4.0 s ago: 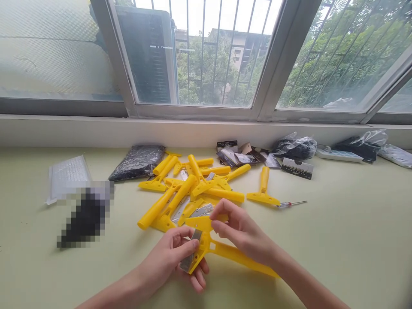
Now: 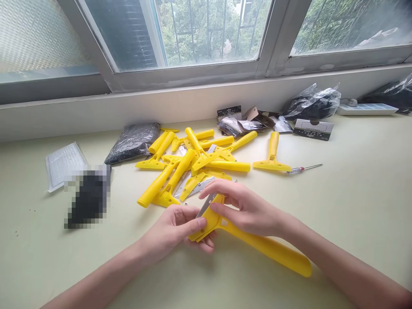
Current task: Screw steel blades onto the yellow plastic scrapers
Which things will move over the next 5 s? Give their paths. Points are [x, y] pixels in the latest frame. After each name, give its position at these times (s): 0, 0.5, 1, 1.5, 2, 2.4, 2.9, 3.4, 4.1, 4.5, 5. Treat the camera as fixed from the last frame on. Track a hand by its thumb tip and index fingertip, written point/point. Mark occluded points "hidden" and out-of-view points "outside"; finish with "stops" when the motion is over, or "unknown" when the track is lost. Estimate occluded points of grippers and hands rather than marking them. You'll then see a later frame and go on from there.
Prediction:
yellow plastic scraper handle: [248, 238] [246, 237] [250, 242] [233, 219] [250, 231] [244, 234] [243, 232] [246, 230] stops
steel blade: [204, 209] [204, 208] [202, 210] [203, 208] [232, 276] [228, 270] [224, 266] [224, 271] [221, 267] [226, 237] [225, 251]
left hand: [210, 220]/[215, 230] [214, 221]/[207, 230] [214, 224]/[205, 229] [202, 218]/[216, 222] [197, 263]/[217, 266] [199, 260]/[211, 261] [197, 256]/[205, 259] [199, 258]/[208, 260] [198, 252]/[209, 258] [207, 250]/[217, 251] [203, 252]/[212, 255]
right hand: [215, 205]/[203, 202] [210, 211]/[208, 200] [210, 223]/[209, 221] [215, 221]/[213, 219] [235, 244]/[216, 246] [236, 246]/[212, 244] [237, 242]/[216, 244] [229, 237]/[220, 246] [235, 243]/[221, 247] [229, 243]/[222, 245] [231, 246]/[219, 248]

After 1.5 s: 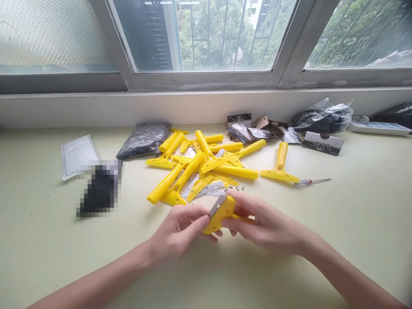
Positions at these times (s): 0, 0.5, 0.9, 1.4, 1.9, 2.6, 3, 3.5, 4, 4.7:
yellow plastic scraper handle: [243, 223] [260, 237] [255, 238] [255, 236] [257, 235] [260, 234] [259, 234] [258, 234] [246, 251] [250, 247]
yellow plastic cover plate: [220, 215] hidden hidden hidden hidden hidden hidden hidden [224, 236] [217, 234]
steel blade: [214, 209] [241, 279] [239, 272] [235, 267] [233, 272] [230, 268] [236, 240] [234, 253] [216, 234] [209, 227]
left hand: [213, 218]/[225, 224] [204, 263]/[226, 267] [209, 259]/[221, 262] [208, 255]/[216, 258] [209, 257]/[218, 260] [209, 251]/[220, 259] [218, 250]/[228, 252] [213, 251]/[223, 255] [218, 221]/[227, 232] [226, 235]/[218, 236]
right hand: [225, 223]/[223, 222] [245, 248]/[227, 247] [246, 249]/[225, 244] [246, 246]/[227, 245] [238, 240]/[229, 248] [243, 247]/[229, 249] [237, 246]/[231, 247] [239, 250]/[228, 250] [227, 234]/[224, 226] [251, 197]/[250, 196]

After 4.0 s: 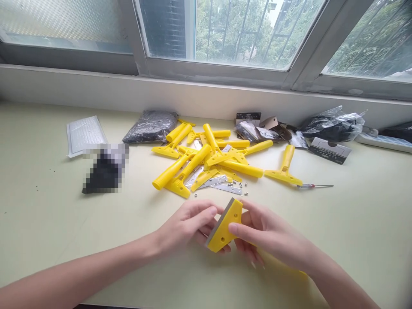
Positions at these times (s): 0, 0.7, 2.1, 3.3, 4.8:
yellow plastic scraper handle: [248, 241] [252, 238] [253, 250] [252, 247] [250, 237]
yellow plastic cover plate: [227, 226] [220, 222] [231, 256] [235, 254] [236, 257]
steel blade: [219, 223] [213, 216] [227, 264] [232, 263] [231, 269]
small screwdriver: [313, 186] [313, 186] [308, 189] [264, 168] [284, 226]
left hand: [223, 210]/[230, 222] [230, 224]/[221, 225] [211, 254]/[225, 259] [210, 252]/[221, 258] [213, 251]/[224, 255]
right hand: [231, 223]/[226, 217] [256, 192]/[254, 192] [312, 193]/[303, 185] [266, 177]/[265, 158] [299, 223]/[310, 202]

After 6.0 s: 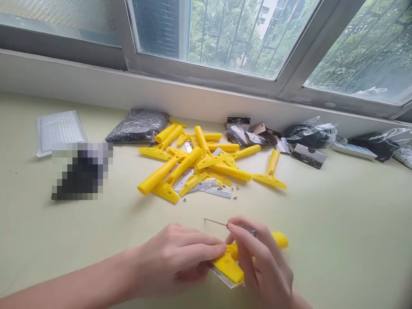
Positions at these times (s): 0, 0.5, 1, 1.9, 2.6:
yellow plastic scraper handle: [241, 251] [238, 254] [241, 256] [235, 242] [231, 236]
yellow plastic cover plate: [228, 267] [229, 277] [232, 283] [211, 233] [201, 230]
steel blade: [221, 276] [219, 284] [224, 293] [203, 230] [195, 225]
small screwdriver: [230, 227] [232, 228] [233, 226] [264, 193] [261, 196]
left hand: [208, 260]/[234, 256] [217, 266]/[237, 278] [223, 274]/[258, 282] [220, 244]/[217, 243] [219, 231]/[213, 228]
right hand: [245, 241]/[231, 229] [247, 246]/[224, 232] [247, 247]/[226, 233] [269, 201]/[278, 184] [265, 205]/[276, 190]

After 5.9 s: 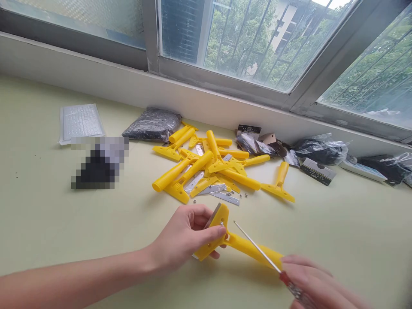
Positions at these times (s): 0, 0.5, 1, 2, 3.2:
small screwdriver: hidden hidden hidden [249, 227] [238, 233]
left hand: [230, 226]/[223, 228] [232, 230]/[227, 228] [232, 234]/[229, 226] [229, 229]/[225, 224] [231, 235]/[230, 225]

